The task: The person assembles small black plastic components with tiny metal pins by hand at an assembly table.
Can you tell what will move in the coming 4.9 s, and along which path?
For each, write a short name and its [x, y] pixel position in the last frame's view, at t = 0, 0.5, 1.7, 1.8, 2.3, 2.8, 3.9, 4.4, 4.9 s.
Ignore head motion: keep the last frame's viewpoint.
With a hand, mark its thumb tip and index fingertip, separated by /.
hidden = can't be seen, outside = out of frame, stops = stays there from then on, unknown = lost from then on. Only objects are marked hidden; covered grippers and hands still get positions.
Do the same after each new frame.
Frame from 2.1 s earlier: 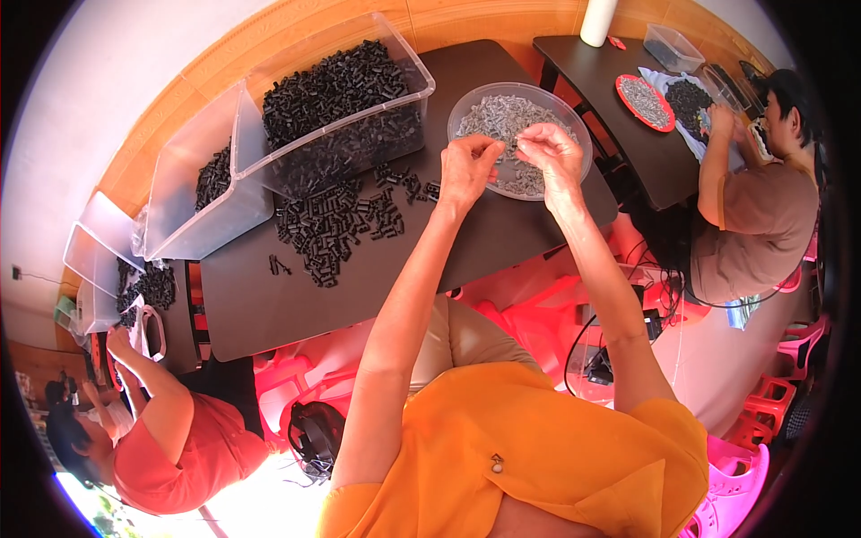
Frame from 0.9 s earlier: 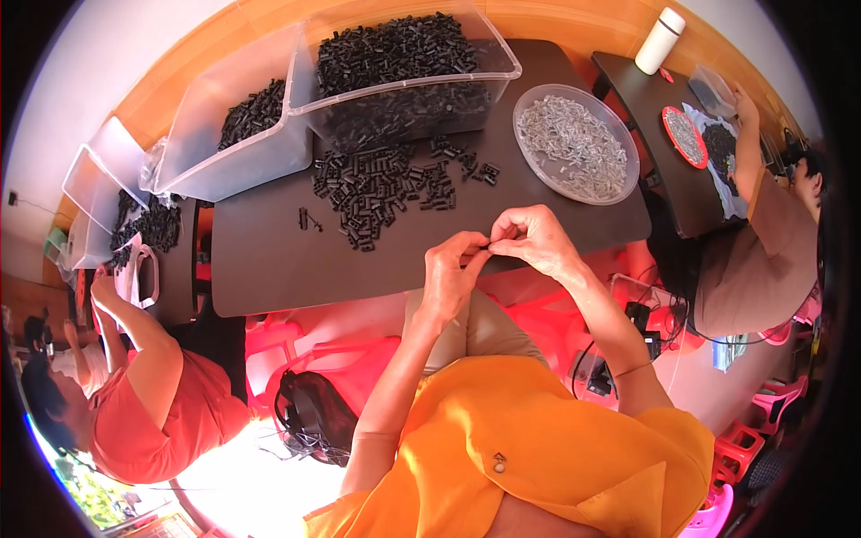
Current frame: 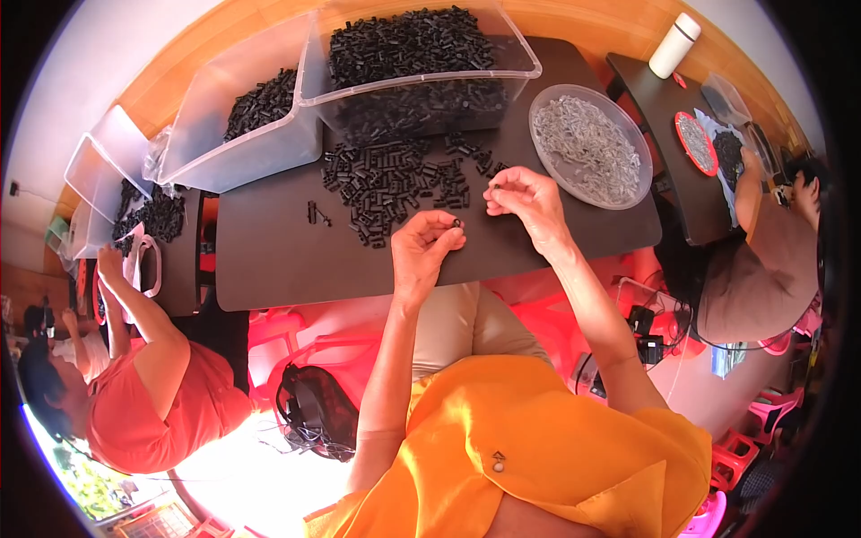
small black plastic part: [457, 223] [476, 226] [480, 231] [480, 232] [478, 230] [483, 228] [484, 229] [486, 235] [484, 238]
small black plastic part: [490, 192] [490, 225] hidden hidden hidden hidden hidden hidden hidden
left hand: [456, 228]/[454, 220] [476, 233]/[472, 222] [480, 236]/[478, 226] [479, 236]/[477, 227] [479, 233]/[478, 227] [477, 234]/[476, 227] [480, 233]/[482, 233] [479, 238]/[482, 241] [477, 239]/[482, 240]
right hand: [495, 190]/[492, 186] [493, 217]/[488, 211] [488, 223]/[490, 217] [487, 223]/[489, 217] [483, 223]/[487, 217] [482, 245]/[496, 220] [482, 240]/[500, 221] [482, 239]/[498, 230] [480, 240]/[494, 233]

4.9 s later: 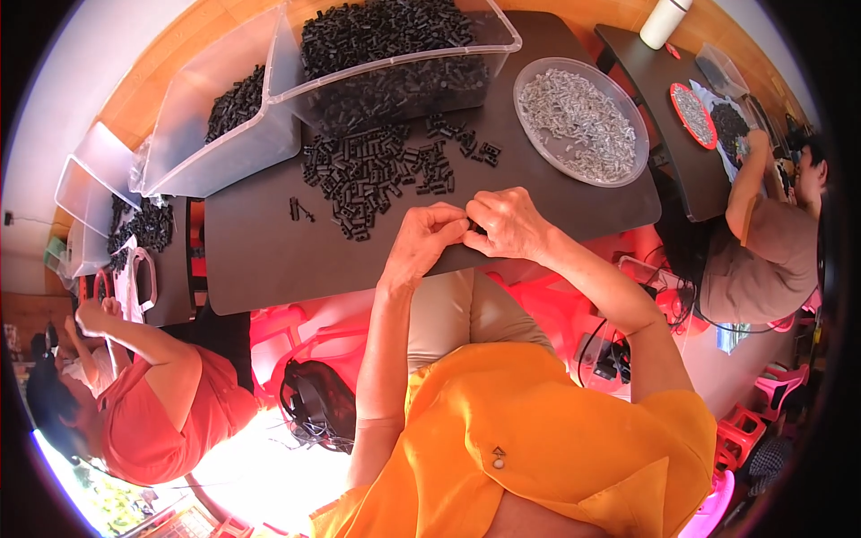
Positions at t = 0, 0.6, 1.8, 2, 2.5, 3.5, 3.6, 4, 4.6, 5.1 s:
small black plastic part: [472, 223] [169, 94] hidden hidden hidden hidden hidden hidden hidden hidden
small black plastic part: hidden hidden [465, 198] [469, 217] [460, 212] hidden hidden hidden [536, 152] [494, 217]
tiny metal pin: hidden hidden hidden hidden hidden [558, 133] [566, 134] [566, 134] [561, 151] [498, 215]
left hand: [464, 226]/[469, 226] [178, 96]/[171, 99] [444, 217]/[440, 196] [470, 226]/[476, 197] [461, 220]/[462, 207] [539, 138]/[547, 133] [556, 133]/[560, 130] [563, 134]/[560, 132] [540, 161]/[531, 150] [499, 221]/[492, 211]
right hand: [469, 226]/[482, 218] [470, 191]/[490, 199] [472, 199]/[472, 180] [482, 212]/[483, 183] [586, 137]/[584, 132] [575, 133]/[569, 132] [575, 135]/[570, 132] [566, 141]/[575, 129] [568, 153]/[565, 147] [505, 215]/[508, 211]

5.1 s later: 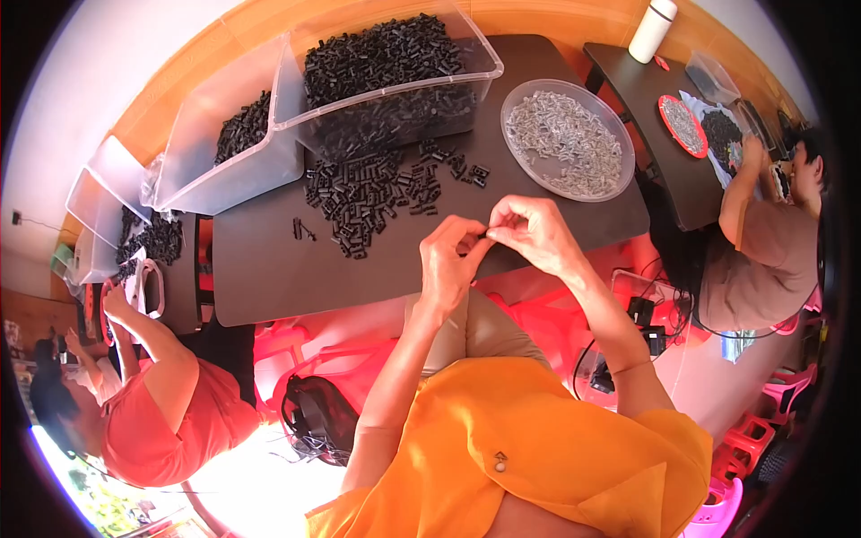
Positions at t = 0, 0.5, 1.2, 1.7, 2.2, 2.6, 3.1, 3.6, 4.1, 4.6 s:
small black plastic part: [483, 234] [415, 231] [425, 238] [444, 241] [446, 244] [445, 242] [444, 239] [448, 241] [450, 246] [450, 249]
small black plastic part: hidden [434, 212] [439, 228] [447, 235] hidden hidden hidden hidden hidden hidden
left hand: [488, 238]/[481, 229] [421, 238]/[413, 232] [431, 242]/[424, 237] [448, 249]/[442, 242] [448, 251]/[444, 243] [446, 250]/[442, 243] [446, 249]/[441, 242] [446, 249]/[442, 242] [449, 253]/[445, 247] [448, 256]/[442, 251]
right hand: [493, 232]/[496, 228] [440, 220]/[441, 210] [442, 227]/[442, 222] [450, 235]/[449, 225] [456, 241]/[442, 225] [457, 243]/[443, 231] [451, 239]/[446, 222] [446, 256]/[458, 233] [450, 252]/[460, 242] [447, 256]/[456, 245]

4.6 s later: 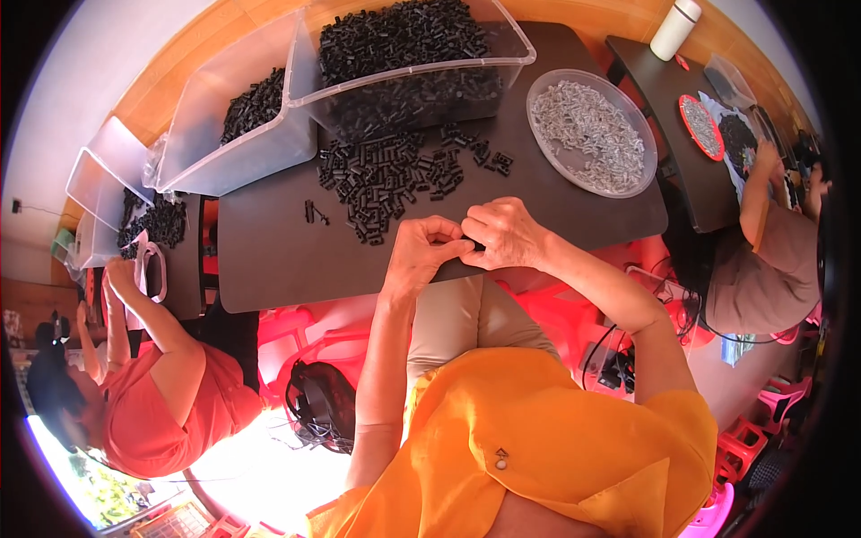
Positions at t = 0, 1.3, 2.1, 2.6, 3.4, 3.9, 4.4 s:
tiny metal pin: hidden hidden hidden hidden [496, 204] [486, 221] hidden
left hand: [467, 246]/[461, 240] [266, 107]/[233, 96] [484, 225]/[483, 207] [481, 224]/[485, 219] [472, 222]/[477, 213] [480, 227]/[484, 220] [481, 228]/[483, 219]
right hand: [466, 245]/[476, 234] [512, 212]/[523, 212] [499, 221]/[502, 212] [561, 152]/[559, 146] [508, 201]/[506, 197] [492, 221]/[496, 215] [500, 171]/[499, 164]

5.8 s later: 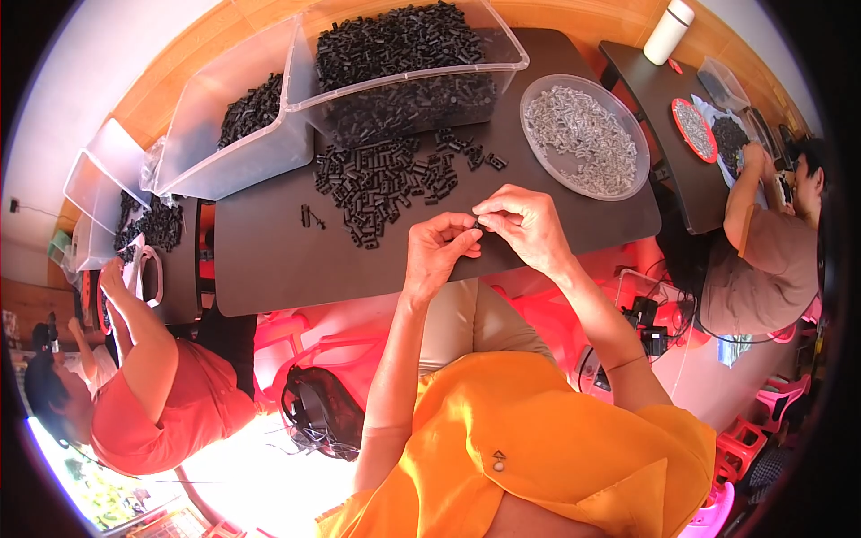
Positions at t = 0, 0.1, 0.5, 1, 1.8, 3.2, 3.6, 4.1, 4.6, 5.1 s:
small black plastic part: [478, 223] [477, 223] [477, 225] [481, 219] [485, 229] [445, 202] [206, 88] hidden hidden hidden
small black plastic part: hidden hidden hidden hidden hidden hidden hidden [494, 163] [483, 199] [462, 207]
left hand: [476, 230]/[476, 223] [476, 230]/[476, 223] [477, 232]/[478, 226] [477, 228]/[478, 222] [479, 233]/[480, 228] [437, 206]/[434, 198] [207, 101]/[188, 97] [448, 215]/[440, 191] [477, 211]/[474, 196] [465, 210]/[466, 201]
right hand: [486, 217]/[479, 211] [485, 217]/[479, 211] [483, 219]/[480, 215] [487, 223]/[480, 208] [482, 236]/[496, 222] [481, 226]/[503, 216] [493, 207]/[509, 214] [497, 172]/[502, 164] [490, 206]/[492, 195] [565, 159]/[565, 153]

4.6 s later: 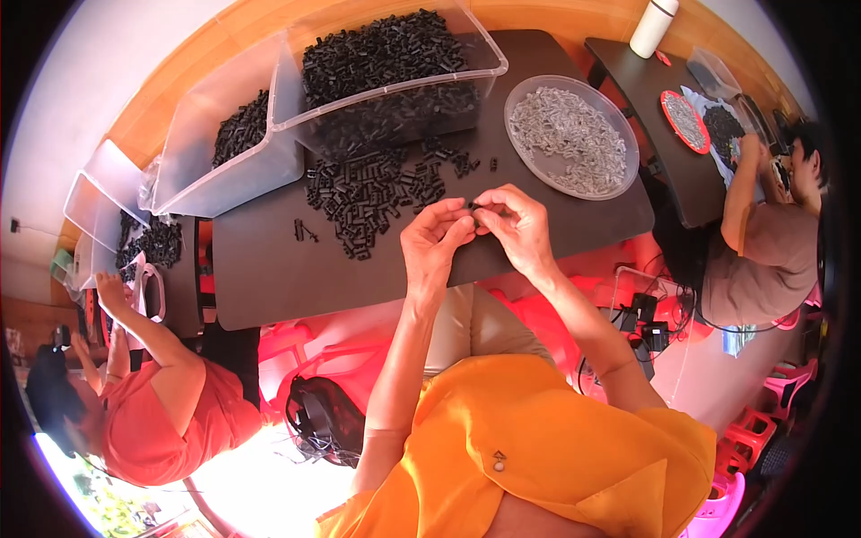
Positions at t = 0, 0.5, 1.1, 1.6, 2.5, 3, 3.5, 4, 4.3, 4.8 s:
small black plastic part: [471, 206] [451, 214] [456, 217] hidden hidden [497, 201] [483, 240] [465, 230] stops
small black plastic part: hidden hidden hidden hidden hidden hidden [473, 165] [473, 165] [472, 168] [476, 228]
tiny metal pin: hidden hidden hidden [549, 150] [572, 135] [501, 197] [486, 238] hidden hidden hidden
left hand: [465, 217]/[462, 203] [453, 217]/[454, 208] [457, 222]/[457, 212] [516, 152]/[527, 150] [547, 143]/[546, 136] [497, 208]/[492, 196] [482, 247]/[481, 234] [466, 237]/[464, 227] stops
right hand: [479, 212]/[480, 201] [553, 160]/[552, 154] [553, 151]/[554, 148] [563, 144]/[556, 141] [575, 139]/[575, 132] [509, 195]/[509, 190] [492, 237]/[496, 231] [488, 170]/[487, 164] [485, 165]/[481, 163] [478, 216]/[470, 209]

